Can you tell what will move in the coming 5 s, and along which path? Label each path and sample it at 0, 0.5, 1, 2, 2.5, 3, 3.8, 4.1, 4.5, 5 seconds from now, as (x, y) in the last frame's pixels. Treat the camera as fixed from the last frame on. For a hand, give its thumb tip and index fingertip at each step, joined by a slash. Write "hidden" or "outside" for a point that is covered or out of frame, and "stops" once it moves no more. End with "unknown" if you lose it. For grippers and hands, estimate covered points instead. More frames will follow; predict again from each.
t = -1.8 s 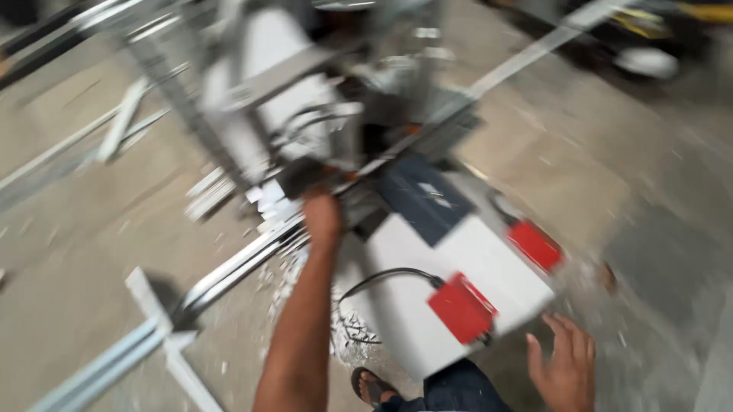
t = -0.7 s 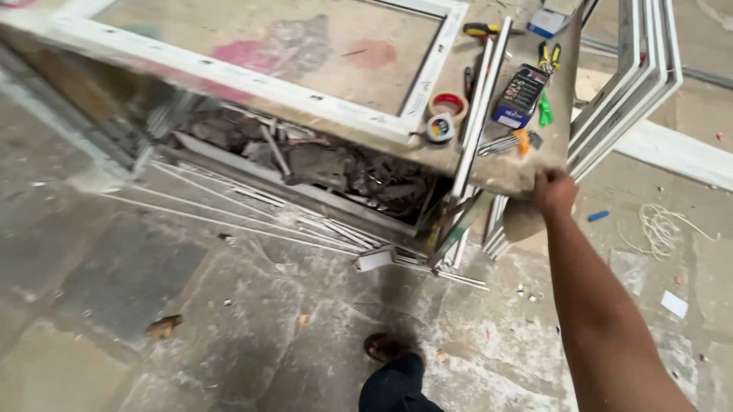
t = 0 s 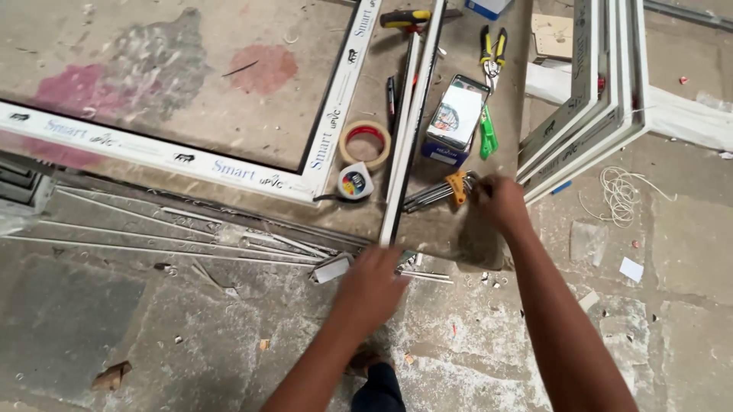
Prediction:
silver hex key: hidden hidden hidden (514, 144) (322, 319) outside hidden hidden hidden hidden
left hand: (405, 281)/(396, 254) (455, 199)/(448, 167) (452, 181)/(443, 164) (449, 178)/(441, 161) (338, 403)/(337, 386) outside outside outside outside outside
right hand: (476, 189)/(477, 183) (479, 175)/(468, 170) (460, 167)/(461, 170) (532, 144)/(531, 147) unknown

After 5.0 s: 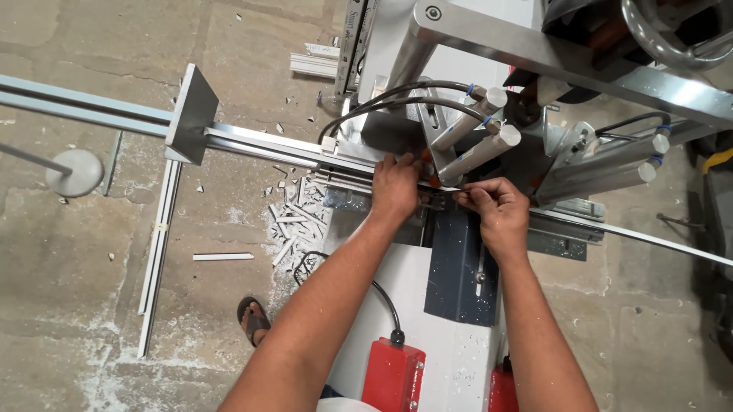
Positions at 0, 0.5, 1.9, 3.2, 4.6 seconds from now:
silver hex key: (451, 190) (447, 189) (454, 193) (486, 216) hidden
white uPVC bead strip with black gasket: (338, 162) (336, 162) (333, 159) (328, 173) (339, 183)
left hand: (423, 200)/(421, 171) (423, 200)/(420, 170) (423, 197)/(421, 171) (418, 205)/(414, 182) (433, 244)/(433, 230)
right hand: (476, 186)/(471, 188) (475, 185)/(468, 187) (467, 192)/(468, 192) (502, 208)/(498, 201) (461, 247)/(460, 240)

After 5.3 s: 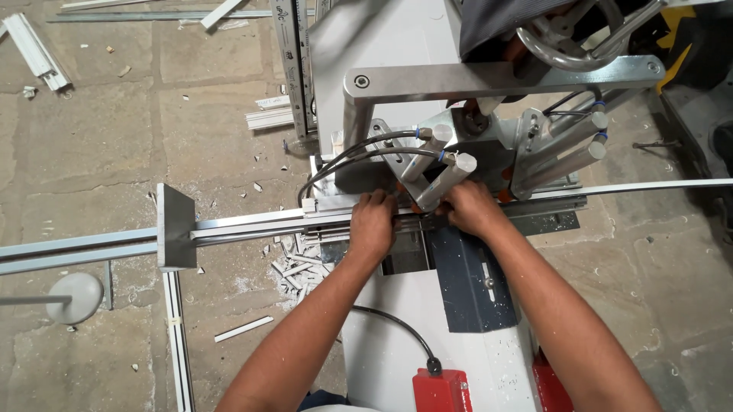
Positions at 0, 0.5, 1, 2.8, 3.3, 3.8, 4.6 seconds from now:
thin metal hex key: hidden hidden hidden hidden (215, 312) (215, 312) (284, 385)
white uPVC bead strip with black gasket: (321, 219) (318, 220) (319, 220) (344, 226) stops
left hand: (397, 224)/(393, 207) (397, 224)/(394, 210) (396, 225)/(394, 210) (377, 322)/(370, 303) outside outside outside
right hand: (450, 211)/(439, 202) (448, 208)/(427, 193) (429, 210)/(418, 190) (466, 227)/(471, 233) unknown

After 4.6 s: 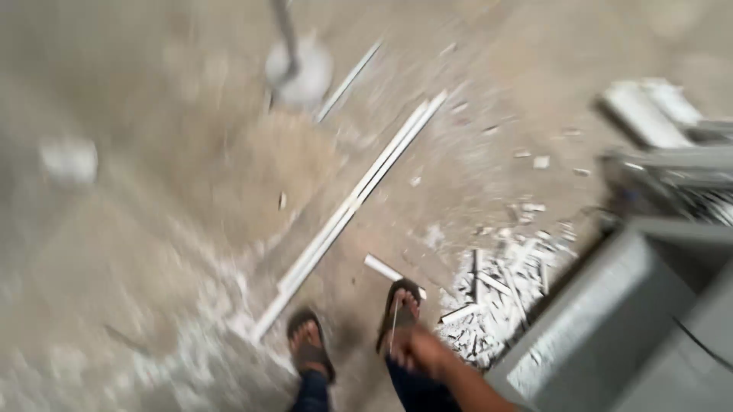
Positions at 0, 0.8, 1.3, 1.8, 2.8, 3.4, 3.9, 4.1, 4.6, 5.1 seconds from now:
thin metal hex key: (394, 326) outside outside hidden hidden hidden hidden hidden hidden hidden
left hand: (363, 386)/(363, 380) outside outside outside outside outside outside outside outside outside
right hand: (398, 319)/(394, 346) outside outside outside outside outside outside outside outside outside

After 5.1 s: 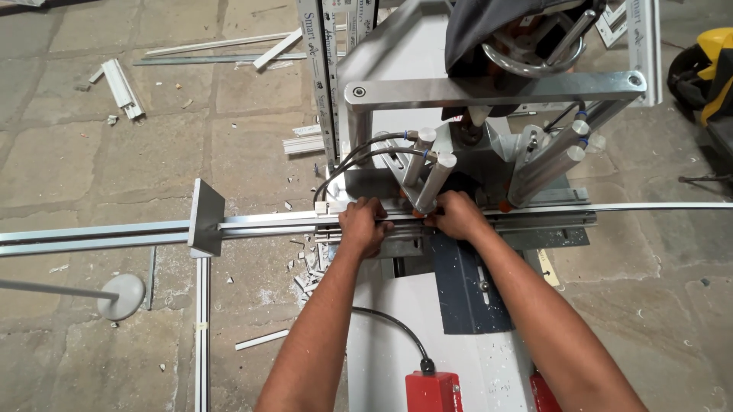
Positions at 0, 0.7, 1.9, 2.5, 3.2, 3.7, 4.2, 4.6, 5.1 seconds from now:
right hand: (427, 224)/(419, 209) (457, 215)/(457, 204) outside outside outside outside outside outside outside

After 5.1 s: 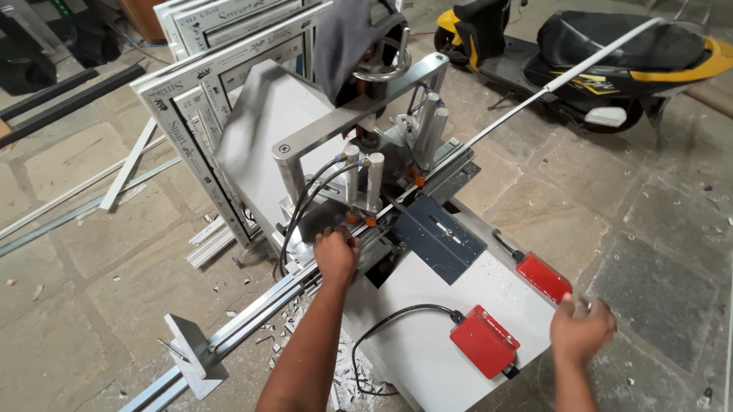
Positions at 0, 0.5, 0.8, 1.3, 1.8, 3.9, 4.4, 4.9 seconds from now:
thin metal hex key: (583, 303) (560, 369) outside (545, 404) (530, 386) hidden hidden hidden
white uPVC bead strip with black gasket: (312, 270) (308, 274) (306, 277) (310, 267) (311, 266) outside outside outside
left hand: (356, 240)/(349, 242) (311, 277)/(303, 274) (311, 280)/(295, 280) (316, 267)/(298, 278) (316, 264)/(297, 280) unknown
right hand: (561, 299)/(571, 311) (526, 359)/(524, 366) (526, 356)/(521, 371) (526, 350)/(517, 369) (518, 349)/(518, 358) outside outside outside

